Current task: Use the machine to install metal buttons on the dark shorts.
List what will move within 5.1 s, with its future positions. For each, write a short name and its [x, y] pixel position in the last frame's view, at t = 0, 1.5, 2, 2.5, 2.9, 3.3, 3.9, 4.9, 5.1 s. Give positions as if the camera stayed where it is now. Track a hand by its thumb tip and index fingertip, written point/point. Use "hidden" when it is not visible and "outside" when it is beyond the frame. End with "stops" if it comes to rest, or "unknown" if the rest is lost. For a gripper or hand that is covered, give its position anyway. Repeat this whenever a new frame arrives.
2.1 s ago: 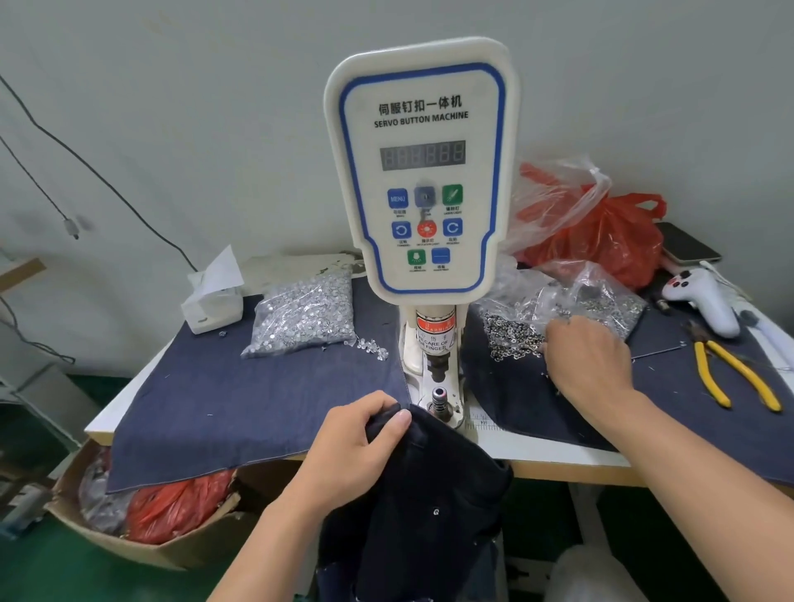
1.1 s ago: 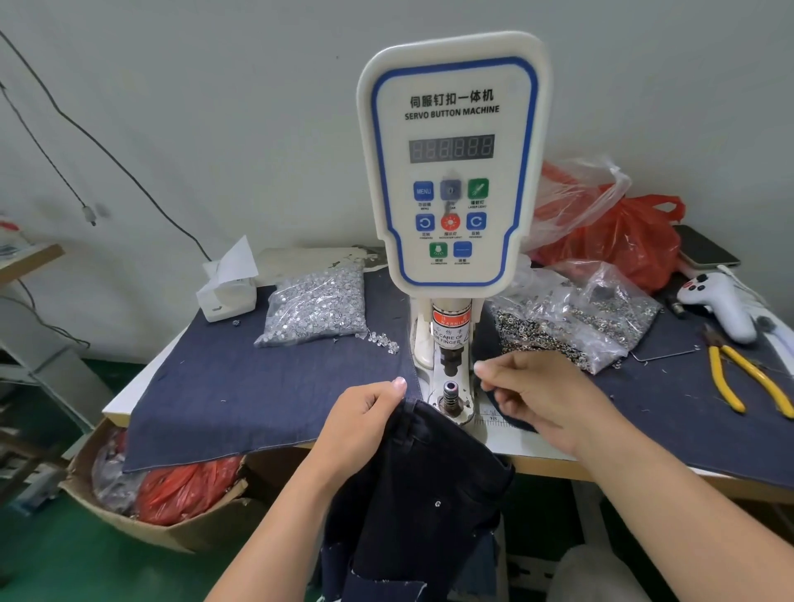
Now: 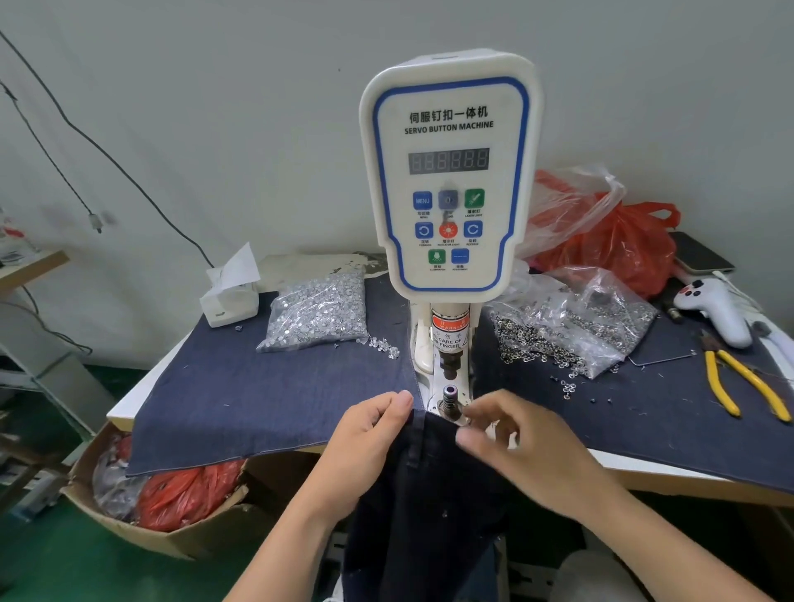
dark denim shorts: [424, 511] [506, 508] [506, 513] [507, 515] [507, 515] [507, 516] [553, 539] [499, 507] [496, 496]
silver button backing: hidden [395, 351] [445, 378] [451, 383] [452, 382] [454, 383] [454, 394] hidden hidden
left hand: [411, 390]/[410, 438] [383, 348]/[389, 350] [442, 375]/[446, 377] [446, 379]/[450, 381] [447, 378]/[451, 378] [449, 380]/[454, 382] [470, 453]/[465, 468] [422, 370]/[416, 407] [427, 362]/[417, 394]
right hand: [460, 431]/[466, 430] [487, 401]/[511, 416] [485, 401]/[508, 416] [490, 402]/[508, 419] [489, 403]/[511, 420] [486, 403]/[510, 419] [498, 407]/[509, 424] [490, 389]/[497, 426] [492, 373]/[493, 410]

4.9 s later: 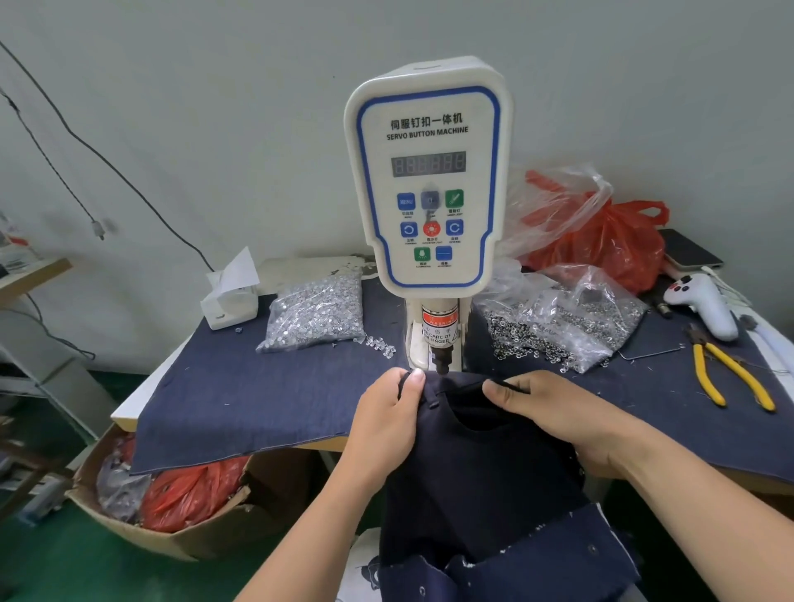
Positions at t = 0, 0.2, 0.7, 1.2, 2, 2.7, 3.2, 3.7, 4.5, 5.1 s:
dark denim shorts: [490, 496] [484, 469] [475, 459] [469, 466] [463, 456] [482, 493] [402, 445] [398, 446] [415, 468] [415, 468]
metal button cap: hidden hidden hidden hidden hidden [428, 415] [367, 396] hidden hidden [392, 421]
left hand: [415, 367]/[410, 402] [420, 359]/[410, 390] [419, 359]/[409, 393] [418, 360]/[416, 393] [417, 360]/[421, 396] [443, 392]/[449, 413] [370, 347]/[371, 392] [390, 347]/[380, 351] [383, 349]/[385, 354] [390, 361]/[393, 361]
right hand: [480, 383]/[489, 420] [482, 368]/[485, 404] [479, 368]/[492, 406] [480, 369]/[512, 396] [479, 368]/[489, 400] [477, 398]/[469, 420] [536, 341]/[535, 350] [535, 344]/[530, 344] [545, 344]/[530, 344] [504, 344]/[511, 358]

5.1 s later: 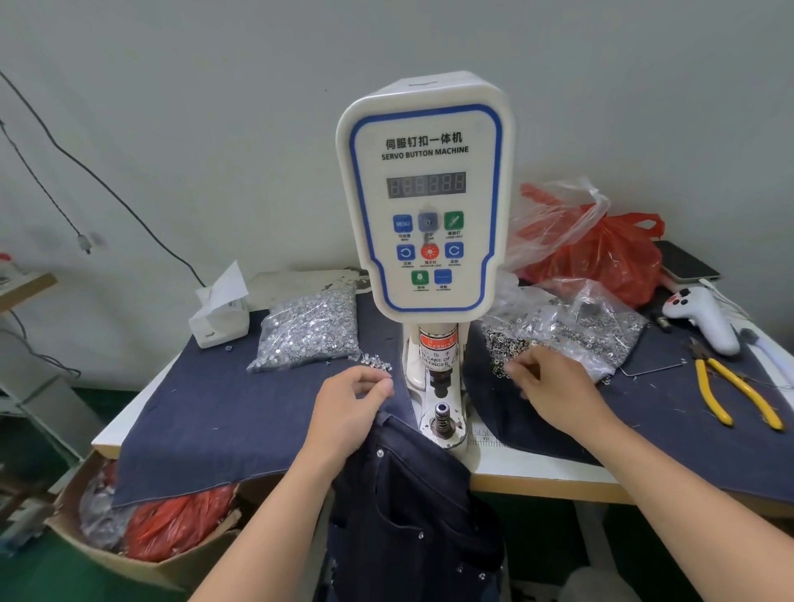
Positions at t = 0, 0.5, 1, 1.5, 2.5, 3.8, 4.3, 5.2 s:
dark denim shorts: [412, 515] [412, 515] [412, 515] [412, 515] [438, 561] [480, 592] [537, 573] [485, 495]
metal button cap: [380, 453] [380, 453] [380, 453] [380, 453] [423, 486] hidden hidden hidden
silver button backing: hidden [412, 399] [421, 398] [440, 401] [443, 411] [443, 411] [443, 411] hidden
left hand: [386, 382]/[390, 382] [405, 394]/[412, 399] [421, 393]/[425, 396] [439, 395]/[440, 398] [397, 382]/[415, 390] [447, 541]/[440, 495] [453, 508]/[436, 500] [410, 407]/[404, 400]
right hand: [504, 362]/[512, 377] [441, 395]/[443, 409] [441, 392]/[437, 403] [497, 386]/[479, 401] [445, 544]/[455, 512] [459, 516]/[478, 508] [475, 479]/[508, 490] [482, 399]/[492, 418]

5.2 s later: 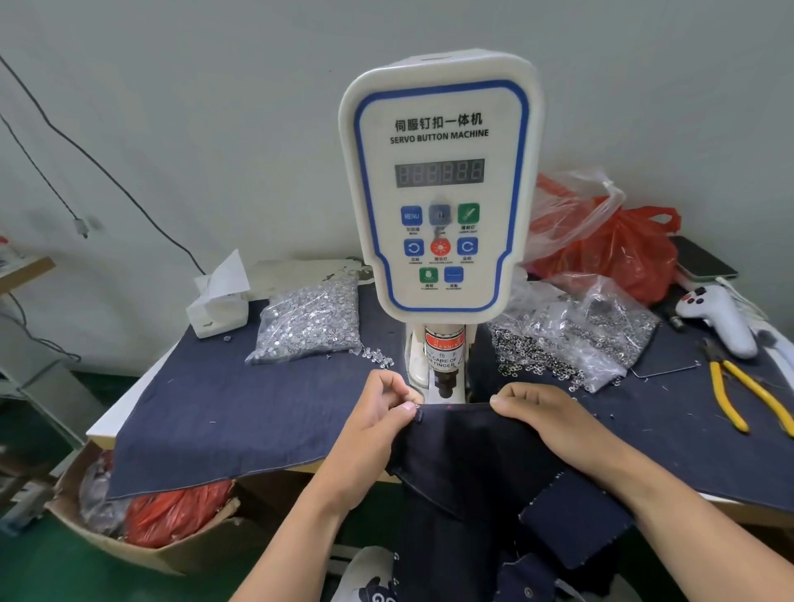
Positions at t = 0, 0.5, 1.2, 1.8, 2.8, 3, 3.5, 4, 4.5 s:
dark denim shorts: [490, 503] [486, 505] [488, 502] [491, 510] [445, 525] [404, 530] stops
left hand: [413, 406]/[407, 399] [416, 407]/[411, 398] [413, 406]/[412, 400] [413, 407]/[412, 403] [388, 389]/[373, 421] [361, 364]/[365, 376] [386, 362]/[387, 362] [381, 367]/[384, 364] [377, 371]/[383, 367]
right hand: [487, 399]/[498, 420] [491, 402]/[506, 425] [490, 401]/[508, 425] [489, 399]/[512, 426] [527, 366]/[541, 379] [526, 360]/[542, 372] [526, 364]/[540, 371] [534, 360]/[533, 362] [522, 363]/[529, 366]

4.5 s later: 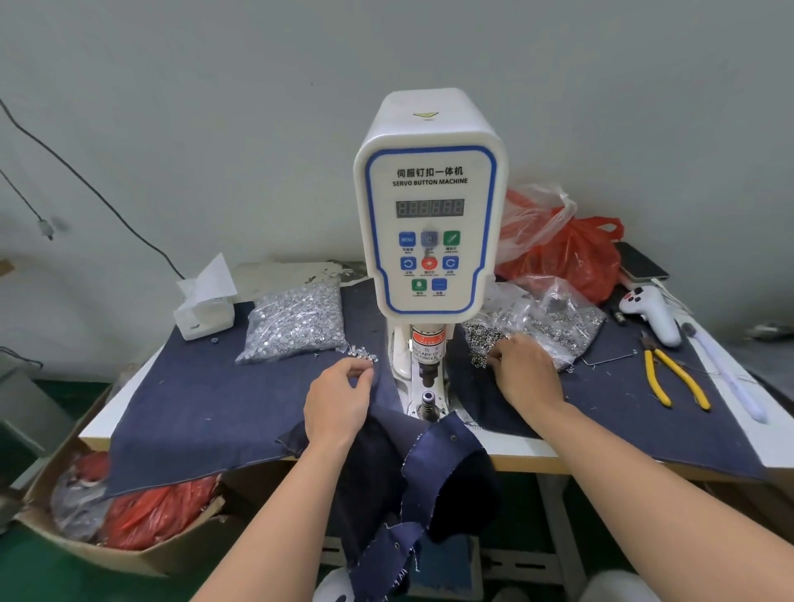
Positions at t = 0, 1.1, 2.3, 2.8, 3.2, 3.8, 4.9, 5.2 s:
dark denim shorts: [399, 496] [399, 496] [399, 496] [399, 496] [399, 496] [399, 496] [451, 533] [454, 512]
metal button cap: hidden hidden hidden hidden hidden hidden [398, 434] [392, 416]
silver button backing: hidden [387, 384] [414, 388] [418, 387] [427, 390] stops
left hand: [365, 366]/[370, 362] [383, 384]/[389, 383] [412, 388]/[416, 386] [416, 388]/[420, 384] [425, 387]/[427, 389] [418, 388]/[426, 381] [411, 448]/[415, 441] [395, 423]/[413, 413]
right hand: [492, 355]/[497, 358] [442, 395]/[440, 394] [429, 395]/[424, 397] [437, 394]/[425, 395] [479, 380]/[463, 382] [480, 396]/[465, 401] [466, 458]/[462, 445] [462, 432]/[472, 432]

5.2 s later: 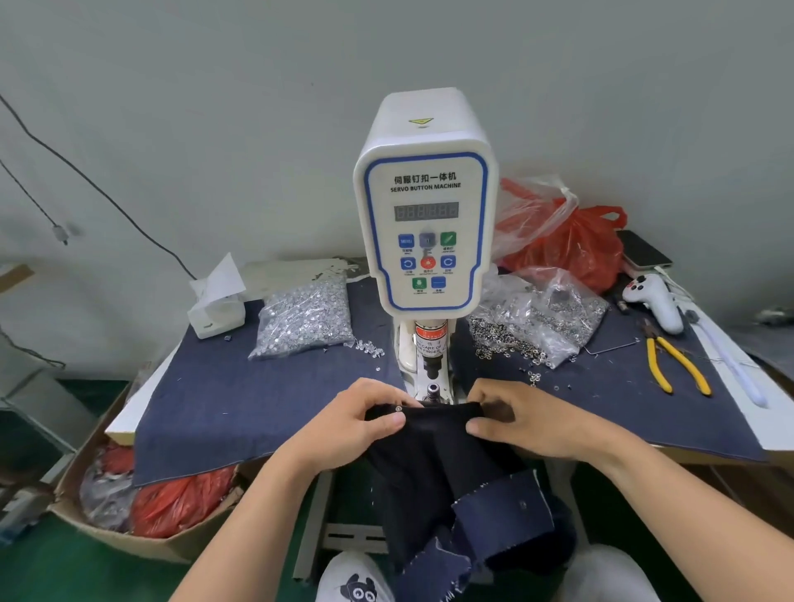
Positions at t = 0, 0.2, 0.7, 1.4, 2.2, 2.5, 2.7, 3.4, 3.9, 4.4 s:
dark denim shorts: [459, 496] [463, 484] [470, 474] [467, 475] [466, 469] [463, 466] [459, 468] [400, 456] [383, 436] [383, 436]
metal button cap: [398, 407] [404, 399] [406, 394] [408, 388] [410, 388] [410, 389] [411, 389] [376, 407] hidden hidden
left hand: [402, 414]/[419, 404] [407, 402]/[402, 413] [407, 385]/[395, 403] [402, 382]/[401, 400] [404, 380]/[413, 394] [405, 381]/[407, 402] [406, 381]/[403, 402] [387, 383]/[357, 401] [378, 364]/[375, 364] [392, 371]/[395, 372]
right hand: [465, 421]/[476, 421] [461, 407]/[480, 412] [460, 380]/[489, 398] [465, 380]/[489, 392] [468, 382]/[491, 392] [468, 384]/[488, 394] [468, 384]/[489, 394] [507, 351]/[518, 357] [487, 345]/[491, 361] [434, 380]/[443, 385]

